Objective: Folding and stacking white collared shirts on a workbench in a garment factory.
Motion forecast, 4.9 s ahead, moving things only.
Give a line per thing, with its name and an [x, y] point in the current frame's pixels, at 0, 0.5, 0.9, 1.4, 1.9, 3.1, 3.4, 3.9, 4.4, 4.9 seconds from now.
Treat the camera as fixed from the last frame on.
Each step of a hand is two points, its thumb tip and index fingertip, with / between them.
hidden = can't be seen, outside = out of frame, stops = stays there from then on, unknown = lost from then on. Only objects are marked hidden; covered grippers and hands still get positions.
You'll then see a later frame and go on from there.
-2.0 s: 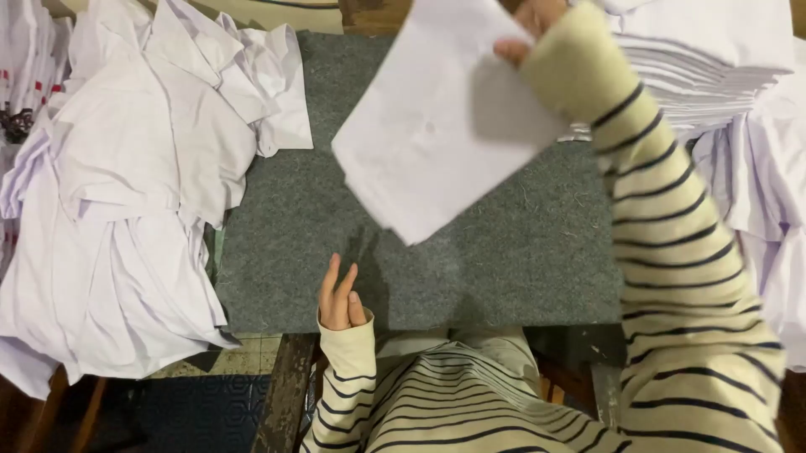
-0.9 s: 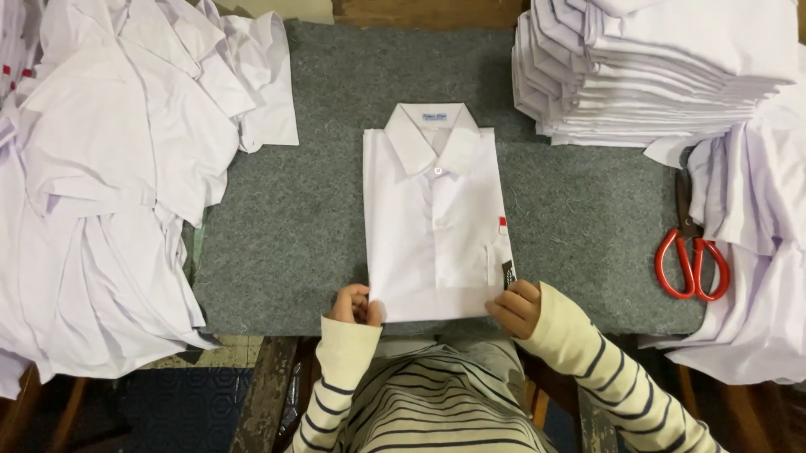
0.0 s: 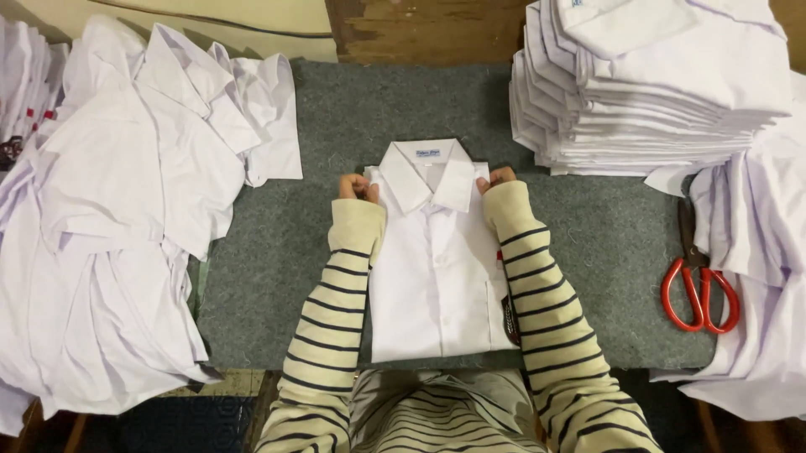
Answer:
left hand: [374, 186]/[364, 184] [381, 192]/[360, 178] [375, 185]/[361, 175] [375, 186]/[357, 172] [369, 171]/[354, 164] [376, 170]/[374, 168] [374, 163]/[374, 164] [371, 161]/[372, 162] [366, 159]/[367, 158] [365, 162]/[364, 160]
right hand: [482, 180]/[492, 180] [477, 187]/[491, 173] [485, 178]/[492, 166] [486, 173]/[496, 155] [487, 161]/[497, 155] [472, 168]/[472, 159] [469, 165]/[475, 160] [473, 163]/[477, 164] [482, 150]/[493, 142] [393, 156]/[409, 163]

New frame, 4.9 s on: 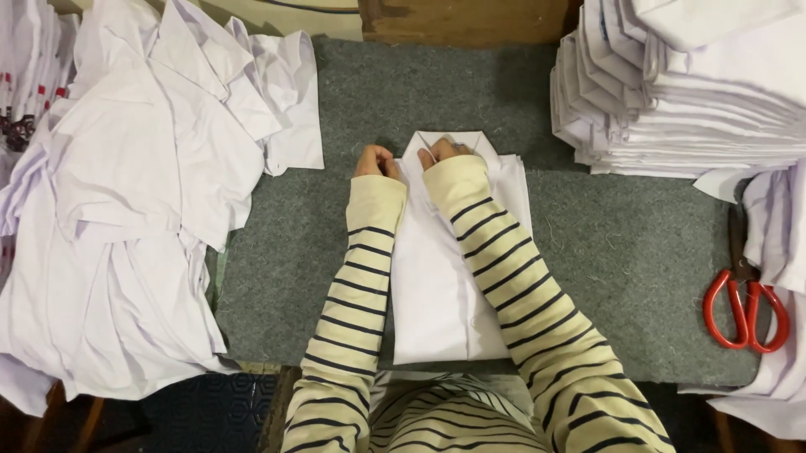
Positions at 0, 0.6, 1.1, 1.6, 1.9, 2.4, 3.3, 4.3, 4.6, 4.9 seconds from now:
left hand: [390, 158]/[388, 155] [396, 156]/[393, 157] [399, 158]/[394, 157] [395, 159]/[376, 156] [418, 271]/[381, 246] [401, 343]/[368, 312] [457, 325]/[439, 283] [421, 399]/[408, 374] [391, 367]/[394, 346] [444, 346]/[432, 305]
right hand: [419, 151]/[434, 159] [425, 148]/[433, 148] [428, 148]/[434, 150] [425, 149]/[435, 153] [417, 153]/[425, 143] [398, 162]/[398, 160] [397, 155]/[400, 159] stops

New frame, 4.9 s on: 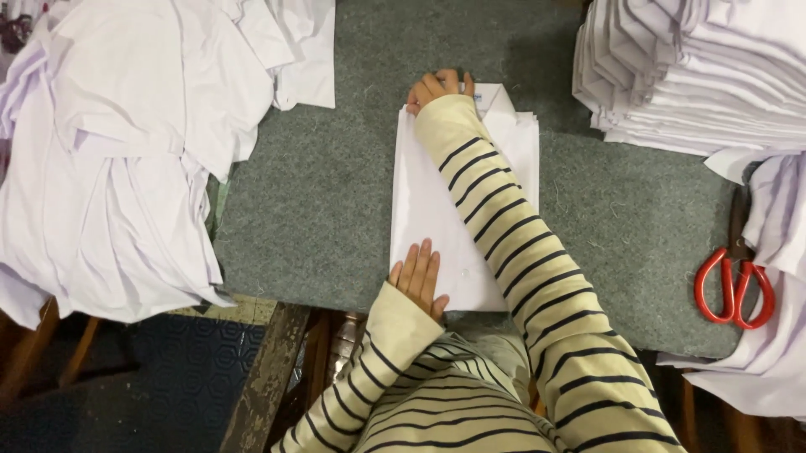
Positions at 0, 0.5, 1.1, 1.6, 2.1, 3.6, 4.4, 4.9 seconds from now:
folded white collared shirt: [458, 211] [475, 207] [467, 208] [463, 206] [478, 205] [474, 205] [466, 206] [465, 205]
left hand: [445, 292]/[436, 252] [438, 262]/[441, 231] [486, 208]/[496, 169] [501, 104]/[482, 101] [508, 106]/[496, 104] [505, 110]/[491, 108] [512, 200]/[521, 165] [516, 194]/[522, 161]
right hand: [412, 101]/[414, 108] [490, 65]/[499, 39] [487, 188]/[507, 155] [517, 115]/[530, 120] [524, 107]/[538, 119] [446, 303]/[456, 244] [443, 309]/[462, 251] [463, 279]/[489, 238]

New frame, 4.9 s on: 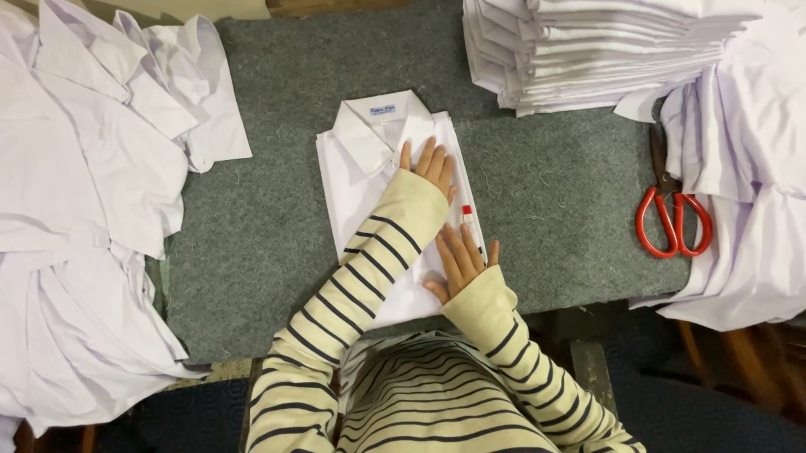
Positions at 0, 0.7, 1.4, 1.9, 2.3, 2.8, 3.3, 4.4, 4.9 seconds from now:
folded white collared shirt: [403, 216] [407, 222] [414, 225] [406, 221] [407, 218] [402, 224] [403, 223] [420, 222] [439, 262]
left hand: [454, 190]/[450, 157] [470, 176]/[453, 132] [470, 170]/[457, 131] [450, 286]/[443, 246] [453, 291]/[446, 247] [395, 296]/[389, 264] [358, 317]/[350, 319] [389, 313]/[367, 305] [444, 364]/[425, 324]
right hand: [422, 288]/[435, 242] [430, 300]/[427, 261] [443, 357]/[424, 327] [463, 254]/[457, 231] [431, 214]/[440, 173] [451, 234]/[460, 192] [477, 283]/[495, 266] [441, 311]/[444, 281] [462, 316]/[461, 281]

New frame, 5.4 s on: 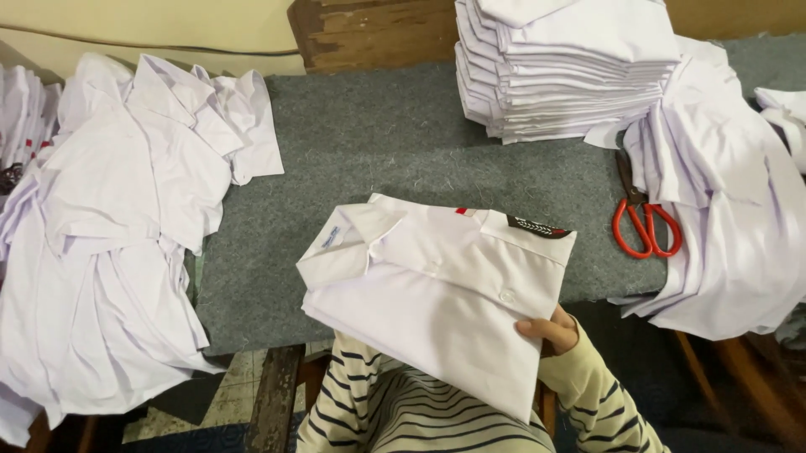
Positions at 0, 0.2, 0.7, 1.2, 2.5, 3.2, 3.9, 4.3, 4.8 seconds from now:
folded white collared shirt: [447, 287] [454, 285] [503, 270] outside outside stops
unfolded white collared shirt: [116, 224] [116, 224] [116, 224] [116, 224] [116, 224] [116, 224] [116, 224] [109, 257] [110, 256]
left hand: [378, 337]/[412, 299] [333, 304]/[392, 275] [362, 269]/[388, 258] outside [535, 1]/outside [469, 54]/outside [149, 275]/[77, 277] [124, 293]/[83, 297] [102, 303]/[75, 313]
right hand: [521, 328]/[508, 290] [546, 325]/[535, 289] [613, 285]/[607, 242] outside [598, 32]/outside [630, 6]/outside [368, 186]/[348, 152] [293, 310]/[268, 293] [298, 298]/[278, 282]

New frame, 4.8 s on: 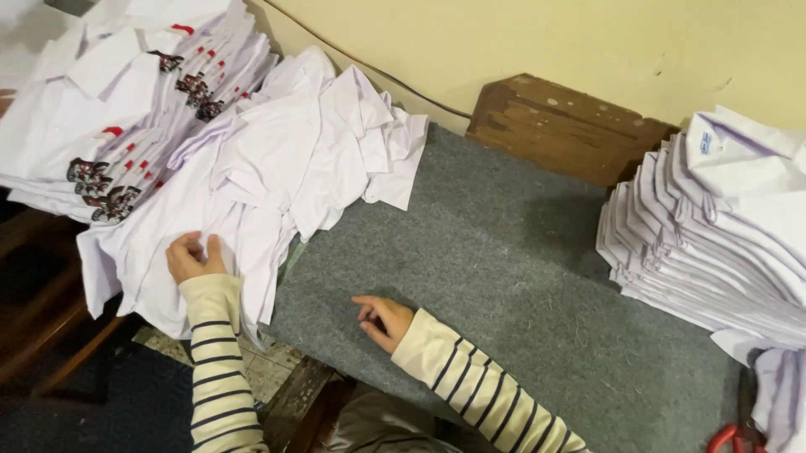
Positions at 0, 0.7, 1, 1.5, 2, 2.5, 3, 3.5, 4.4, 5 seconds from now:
unfolded white collared shirt: [239, 201] [257, 194] [342, 240] [453, 306] [471, 329] [484, 342] [509, 327] [494, 303] [497, 315] [498, 317]
left hand: [215, 237]/[194, 234] [282, 252]/[275, 252] [446, 351]/[446, 344] outside [507, 413]/[533, 388] [561, 224]/[536, 256] [500, 164]/[503, 160] [442, 138]/[437, 132] [553, 197]/[530, 174] [464, 195]/[468, 198]
right hand: [363, 325]/[355, 302] [367, 311]/[362, 290] [459, 248]/[422, 238] [554, 239]/[554, 203] [591, 261]/[602, 235] [591, 294]/[597, 254] [638, 280]/[647, 254] [722, 283]/[735, 297] [667, 257]/[660, 246] [768, 280]/[756, 322]

